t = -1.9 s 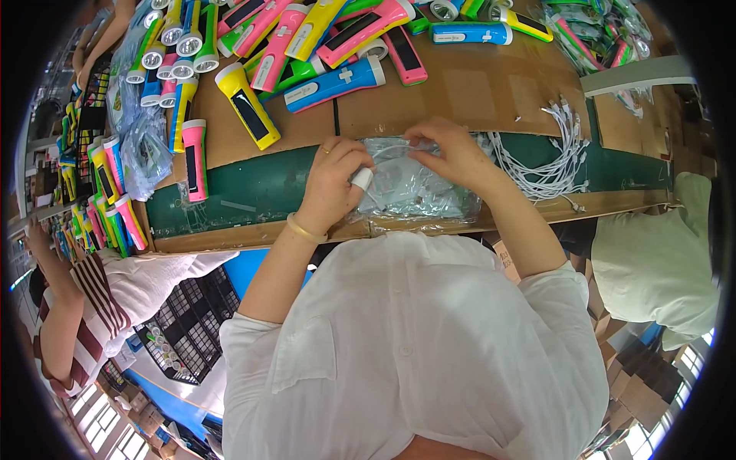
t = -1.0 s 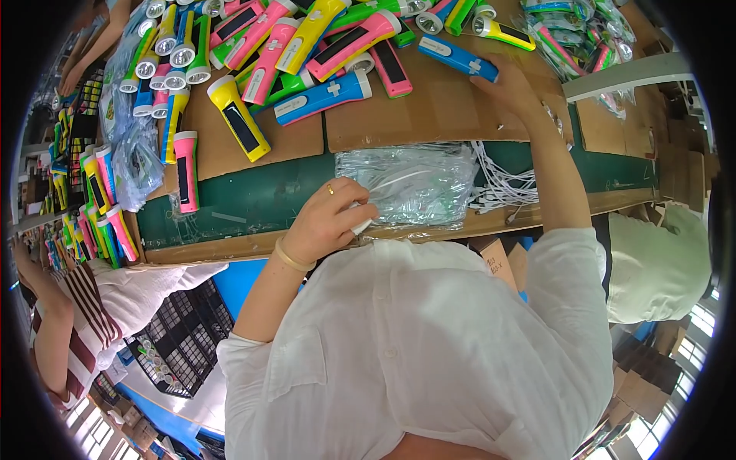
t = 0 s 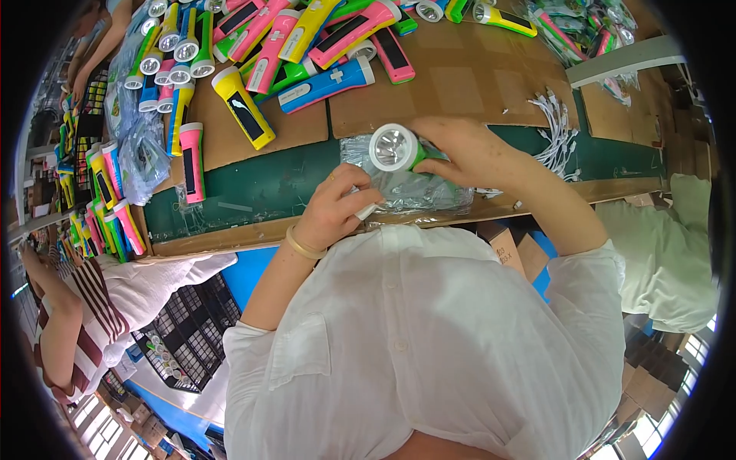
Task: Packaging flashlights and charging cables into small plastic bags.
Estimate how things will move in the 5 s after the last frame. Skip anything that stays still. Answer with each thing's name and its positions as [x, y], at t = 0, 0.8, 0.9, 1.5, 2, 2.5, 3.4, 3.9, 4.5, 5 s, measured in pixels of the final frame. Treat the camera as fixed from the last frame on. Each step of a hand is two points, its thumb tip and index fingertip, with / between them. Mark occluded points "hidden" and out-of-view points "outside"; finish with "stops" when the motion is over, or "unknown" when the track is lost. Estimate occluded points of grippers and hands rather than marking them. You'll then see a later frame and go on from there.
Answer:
blue and green flashlight: [408, 153] [396, 199] [396, 198] [386, 199] [544, 16] hidden hidden hidden hidden hidden
pink and green flashlight: [392, 53] [392, 53] [392, 53] [392, 53] [392, 53] [392, 53] [392, 53] [392, 53] [426, 77] [428, 170]
small clear plastic bag: [405, 190] [397, 196] [394, 196] [380, 200] [549, 22] hidden hidden hidden hidden hidden
small clear plastic bag: hidden hidden hidden hidden hidden [418, 157] [407, 186] [408, 176] [426, 184] [423, 195]
left hand: [368, 204]/[380, 197] [371, 198]/[363, 187] [361, 195]/[353, 184] [334, 199]/[334, 192] [387, 173]/[389, 152] [388, 170]/[389, 156] [373, 177]/[374, 168] [373, 187]/[383, 178] [391, 201]/[401, 197] [386, 200]/[392, 194]
right hand: [419, 170]/[413, 141] [419, 197]/[405, 181] [422, 192]/[407, 175] [380, 189]/[381, 180] [572, 28]/[573, 27] [437, 142]/[433, 127] [404, 176]/[390, 167] [425, 168]/[426, 161] [413, 95]/[419, 83] [443, 189]/[439, 166]

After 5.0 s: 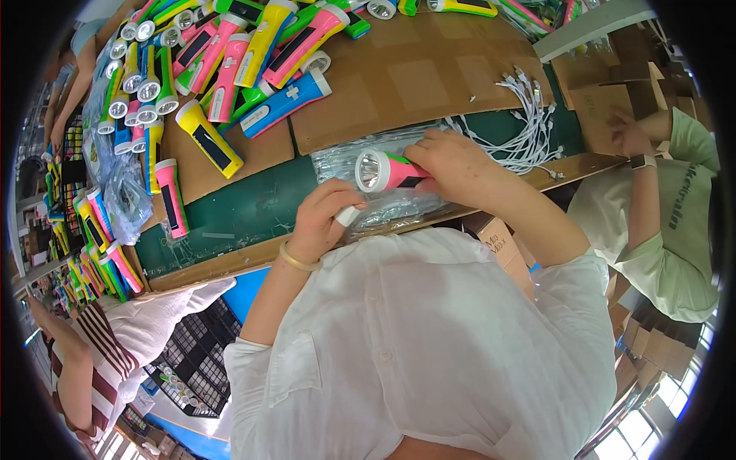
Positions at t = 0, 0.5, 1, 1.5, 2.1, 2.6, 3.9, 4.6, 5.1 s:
pink and green flashlight: [397, 174] [399, 196] [399, 199] [396, 202] [365, 215] [392, 199] hidden hidden hidden
small clear plastic bag: [397, 199] [401, 193] [401, 196] [397, 197] [383, 215] [388, 199] hidden hidden hidden
small clear plastic bag: hidden hidden hidden hidden hidden hidden [382, 166] [382, 190] [405, 180]
white charging cable: hidden [469, 166] [513, 114] [422, 177] [378, 219] hidden hidden hidden hidden
left hand: [360, 209]/[364, 203] [350, 203]/[351, 193] [351, 209]/[347, 200] [349, 207]/[348, 199] [336, 206]/[340, 198] [319, 195]/[321, 190] [351, 175]/[351, 165] [342, 186]/[341, 177] [358, 200]/[372, 191]
right hand: [418, 189]/[411, 167] [466, 166]/[468, 159] [528, 138]/[526, 138] [442, 173]/[456, 173] [361, 203]/[362, 192] [435, 172]/[438, 166] [408, 153]/[408, 147] [384, 176]/[366, 174] [438, 21]/[437, 6]

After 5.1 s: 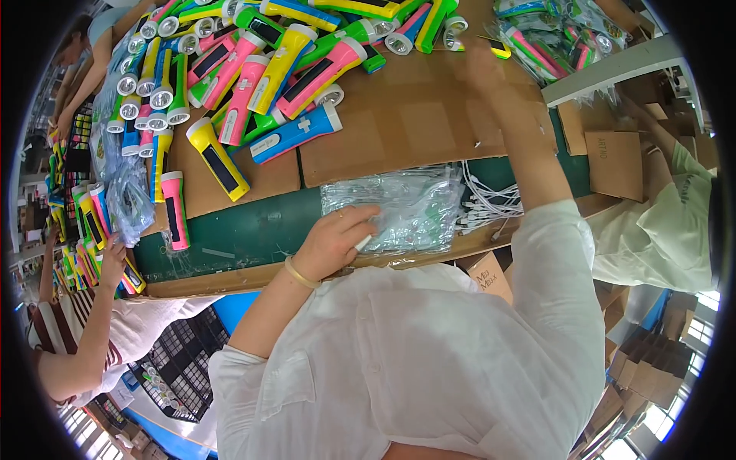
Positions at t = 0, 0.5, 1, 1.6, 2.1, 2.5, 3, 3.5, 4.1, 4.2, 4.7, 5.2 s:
yellow and green flashlight: [490, 47] [455, 107] [422, 181] [401, 234] [415, 237] [414, 239] [411, 238] [402, 240] [382, 253] [393, 246] [484, 87] hidden
small clear plastic bag: [405, 221] [407, 225] [406, 235] [403, 247] [412, 232] [413, 234] [411, 233] [402, 233] [382, 252] [386, 245] [494, 84] hidden
white charging cable: hidden hidden hidden hidden hidden [498, 210] [563, 163] [440, 225] hidden hidden hidden hidden
left hand: [358, 235]/[373, 229] [369, 246]/[381, 242] [377, 250]/[384, 245] [373, 257]/[370, 251] [369, 245]/[365, 237] [366, 246]/[366, 240] [370, 246]/[368, 238] [353, 240]/[350, 229] [347, 242]/[351, 235] [339, 243]/[342, 237] [368, 210]/[369, 196] [377, 208]/[383, 199]
right hand: [454, 59]/[454, 44] [438, 111]/[439, 91] [397, 202]/[413, 165] [422, 237]/[411, 217] [473, 200]/[475, 193] [503, 208]/[506, 205] [590, 189]/[576, 193] [457, 228]/[466, 227] [380, 241]/[383, 230] [410, 231]/[414, 224] [536, 80]/[530, 79] [439, 153]/[434, 136]

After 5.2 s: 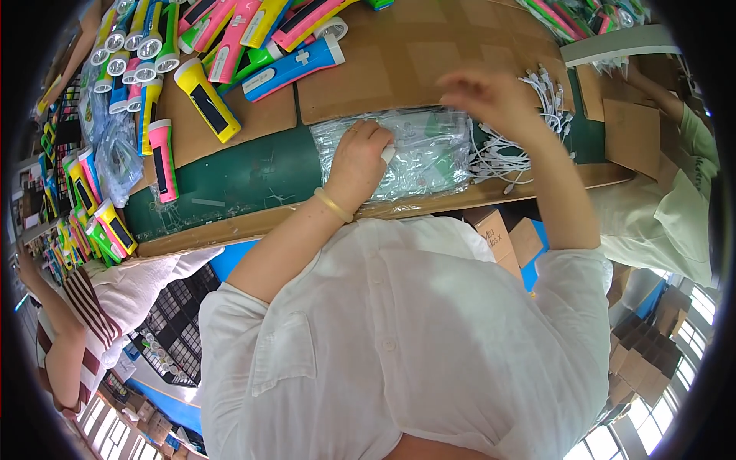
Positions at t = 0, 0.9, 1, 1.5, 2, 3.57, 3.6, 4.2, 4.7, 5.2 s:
pink and yellow flashlight: [314, 17] [314, 17] [314, 17] [329, 9] [430, 116] [414, 191] [413, 191] [382, 198] [413, 192] hidden
small clear plastic bag: hidden [387, 169] [393, 174] [425, 178] [413, 176] [415, 184] [414, 184] [396, 204] [404, 193] hidden
white charging cable: hidden hidden hidden hidden hidden [444, 166] [443, 165] [412, 212] hidden hidden
left hand: [383, 151]/[390, 140] [355, 165]/[355, 153] [356, 173]/[365, 158] [381, 201]/[392, 201] [381, 184]/[388, 178] [356, 186]/[357, 178] [356, 186]/[356, 177] [347, 186]/[352, 176] [331, 182]/[337, 181] [385, 152]/[387, 136]
right hand: [455, 93]/[449, 75] [389, 159]/[380, 153] [396, 164]/[394, 158] outside/[342, 12] [436, 127]/[433, 87] [465, 168]/[475, 177] [466, 171]/[476, 179] [377, 188]/[373, 169] [454, 171]/[455, 165] [621, 18]/[632, 16]

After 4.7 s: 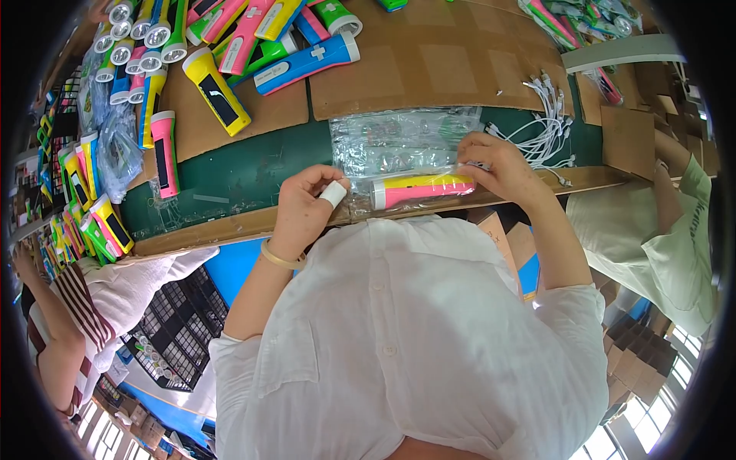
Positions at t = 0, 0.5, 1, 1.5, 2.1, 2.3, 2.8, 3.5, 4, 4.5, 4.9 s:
blue and pink flashlight: [307, 63] [307, 63] [307, 63] [307, 63] [307, 63] [307, 64] [450, 124] [418, 171] [431, 178] stops
small clear plastic bag: hidden hidden [421, 157] [402, 168] [409, 161] [436, 177] [421, 175] [420, 194] [431, 171] stops
white charging cable: hidden hidden hidden hidden hidden hidden hidden hidden [529, 120] [549, 88] [456, 157]
left hand: [341, 179]/[346, 179] [392, 150]/[394, 134] [404, 150]/[410, 144] [369, 156]/[369, 145] [360, 178]/[372, 170] [393, 196]/[410, 195] [383, 185]/[389, 179] [378, 187]/[383, 182] [378, 181]/[382, 173] [375, 181]/[376, 175] [374, 180]/[375, 175]
right hand: [461, 168]/[461, 162] [617, 23]/[626, 20] [428, 152]/[428, 141] [405, 157]/[389, 146] [411, 99]/[403, 74] [348, 65]/[329, 39] [497, 129]/[479, 100] [440, 184]/[429, 158] [528, 129]/[523, 117] [578, 125]/[573, 130] [485, 156]/[499, 166]

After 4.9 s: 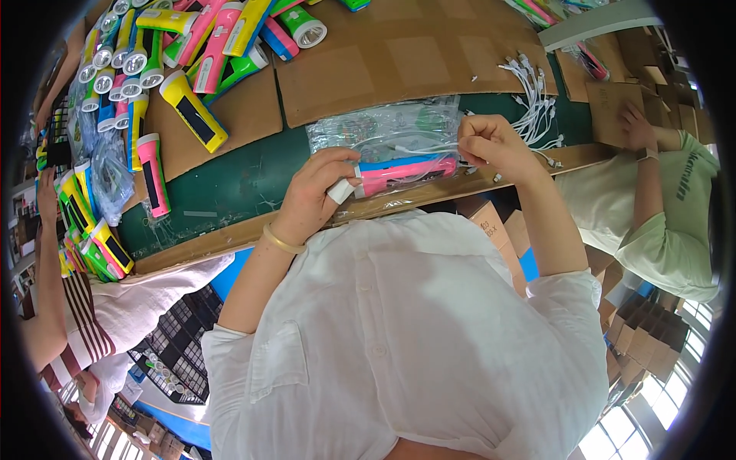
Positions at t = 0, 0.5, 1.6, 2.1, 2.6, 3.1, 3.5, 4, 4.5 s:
blue and pink flashlight: [408, 174] [379, 181] hidden hidden hidden hidden hidden hidden hidden
green and pink flashlight: hidden hidden hidden hidden hidden outside outside [307, 2] [380, 124]
small clear plastic bag: [408, 168] [386, 185] hidden hidden hidden hidden hidden hidden hidden
small clear plastic bag: hidden hidden hidden [388, 145] [375, 149] [364, 165] [370, 162] [402, 164] [391, 174]
white charging cable: [431, 149] [385, 182] hidden hidden hidden hidden hidden hidden hidden
left hand: [351, 182]/[350, 177] [344, 177]/[348, 167] [366, 154]/[372, 140] [361, 140]/[363, 124] [334, 155]/[336, 147] [329, 165]/[327, 155] [319, 179]/[327, 169] [362, 190]/[372, 185] [353, 185]/[358, 178]
right hand: [461, 145]/[477, 153] [386, 171]/[384, 159] [563, 7]/outside [403, 138]/[397, 115] [398, 134]/[400, 129] [361, 156]/[352, 150] [395, 87]/[393, 76] [366, 14]/outside [443, 159]/[409, 113]

